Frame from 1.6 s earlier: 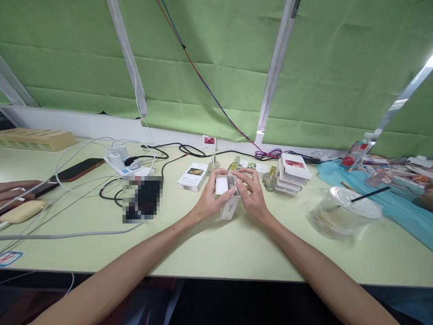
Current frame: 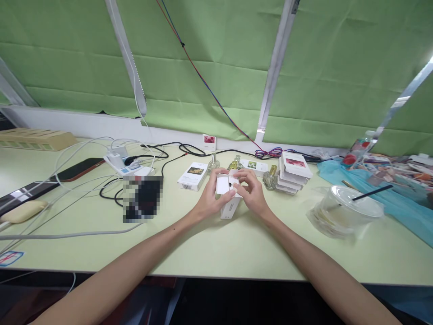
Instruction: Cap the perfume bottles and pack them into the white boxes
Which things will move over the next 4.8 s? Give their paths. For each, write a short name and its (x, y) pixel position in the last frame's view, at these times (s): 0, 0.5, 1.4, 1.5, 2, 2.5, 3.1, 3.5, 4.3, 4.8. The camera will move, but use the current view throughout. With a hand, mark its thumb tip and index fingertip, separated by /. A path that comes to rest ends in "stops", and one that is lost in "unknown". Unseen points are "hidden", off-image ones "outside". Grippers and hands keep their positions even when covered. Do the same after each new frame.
left hand: (236, 190)/(229, 174) (236, 190)/(230, 174) (236, 190)/(229, 175) (235, 188)/(229, 175) (233, 187)/(228, 176) (230, 187)/(226, 177) (231, 187)/(227, 174) (234, 186)/(223, 168) (229, 181)/(231, 164) (236, 187)/(231, 172)

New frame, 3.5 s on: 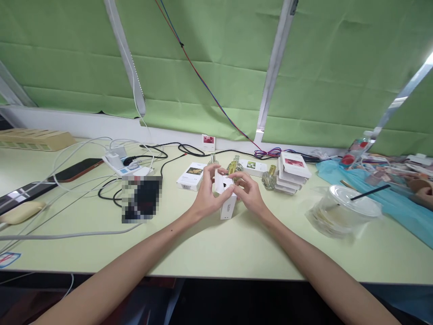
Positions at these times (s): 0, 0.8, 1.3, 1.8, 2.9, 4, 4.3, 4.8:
left hand: (233, 186)/(222, 168) (228, 181)/(230, 164) (235, 188)/(230, 172) (234, 188)/(232, 174) (233, 189)/(235, 178) stops

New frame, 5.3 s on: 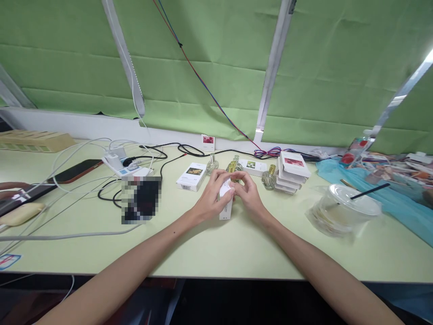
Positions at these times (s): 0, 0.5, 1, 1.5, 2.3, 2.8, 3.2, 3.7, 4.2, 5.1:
white perfume box: (225, 199) (226, 198) (226, 199) (226, 199) (227, 197) (230, 199) (228, 199) (228, 195) (233, 190) (246, 182)
left hand: (234, 189)/(238, 175) (233, 189)/(237, 176) (233, 189)/(237, 177) (235, 191)/(238, 177) (238, 197)/(237, 178) (237, 206)/(238, 180) (235, 202)/(233, 175) (236, 198)/(229, 173) (237, 200)/(231, 175) (235, 200)/(234, 202)
right hand: (230, 182)/(233, 177) (230, 182)/(233, 177) (231, 183)/(233, 177) (232, 183)/(234, 177) (239, 174)/(239, 176) (245, 173)/(240, 177) (234, 181)/(227, 175) (229, 188)/(227, 175) (229, 189)/(236, 174) (241, 179)/(246, 166)

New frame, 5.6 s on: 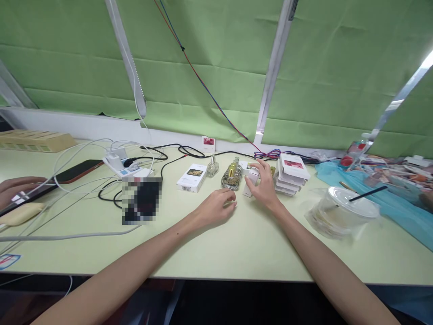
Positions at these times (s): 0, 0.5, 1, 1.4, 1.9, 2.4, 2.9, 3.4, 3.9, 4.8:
white perfume box: (251, 181) (252, 180) (261, 170) stops
white box with yellow flower picture: (192, 177) (192, 177) (192, 177) (194, 178) (196, 181) (207, 190) (209, 194) (207, 194) (209, 193) (214, 202)
left hand: (235, 203)/(233, 206) (232, 199)/(232, 203) (211, 183)/(206, 170) (208, 186)/(199, 180) (207, 187)/(198, 178) (207, 203)/(208, 186) (221, 195)/(209, 174) (213, 195)/(209, 175) (215, 194)/(212, 171) (218, 205)/(217, 191)
right hand: (247, 177)/(249, 167) (249, 175)/(249, 165) (241, 181)/(238, 173) (236, 186)/(231, 176) (236, 185)/(231, 177) (235, 187)/(230, 173) (235, 188)/(230, 171) (235, 187)/(232, 166) stops

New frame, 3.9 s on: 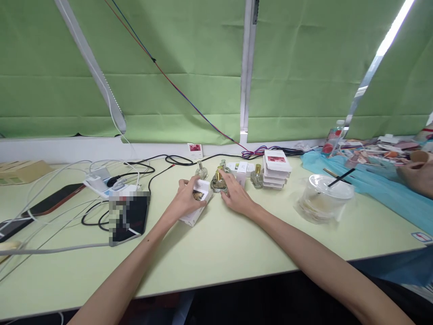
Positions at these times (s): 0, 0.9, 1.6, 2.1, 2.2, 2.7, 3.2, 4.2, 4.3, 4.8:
white box with yellow flower picture: (196, 201) (201, 210) (200, 212) (200, 211) (200, 210) (200, 209) (204, 203) (206, 198) stops
left hand: (205, 201)/(200, 178) (208, 211)/(207, 197) (214, 214)/(212, 198) (214, 213)/(210, 196) (214, 213)/(210, 195) (215, 213)/(209, 194) (218, 205)/(212, 188) (219, 202)/(212, 183) stops
right hand: (223, 191)/(218, 169) (223, 190)/(216, 171) (221, 189)/(216, 171) (220, 191)/(215, 172) (220, 191)/(216, 173) (223, 186)/(223, 168) (223, 184)/(227, 168) stops

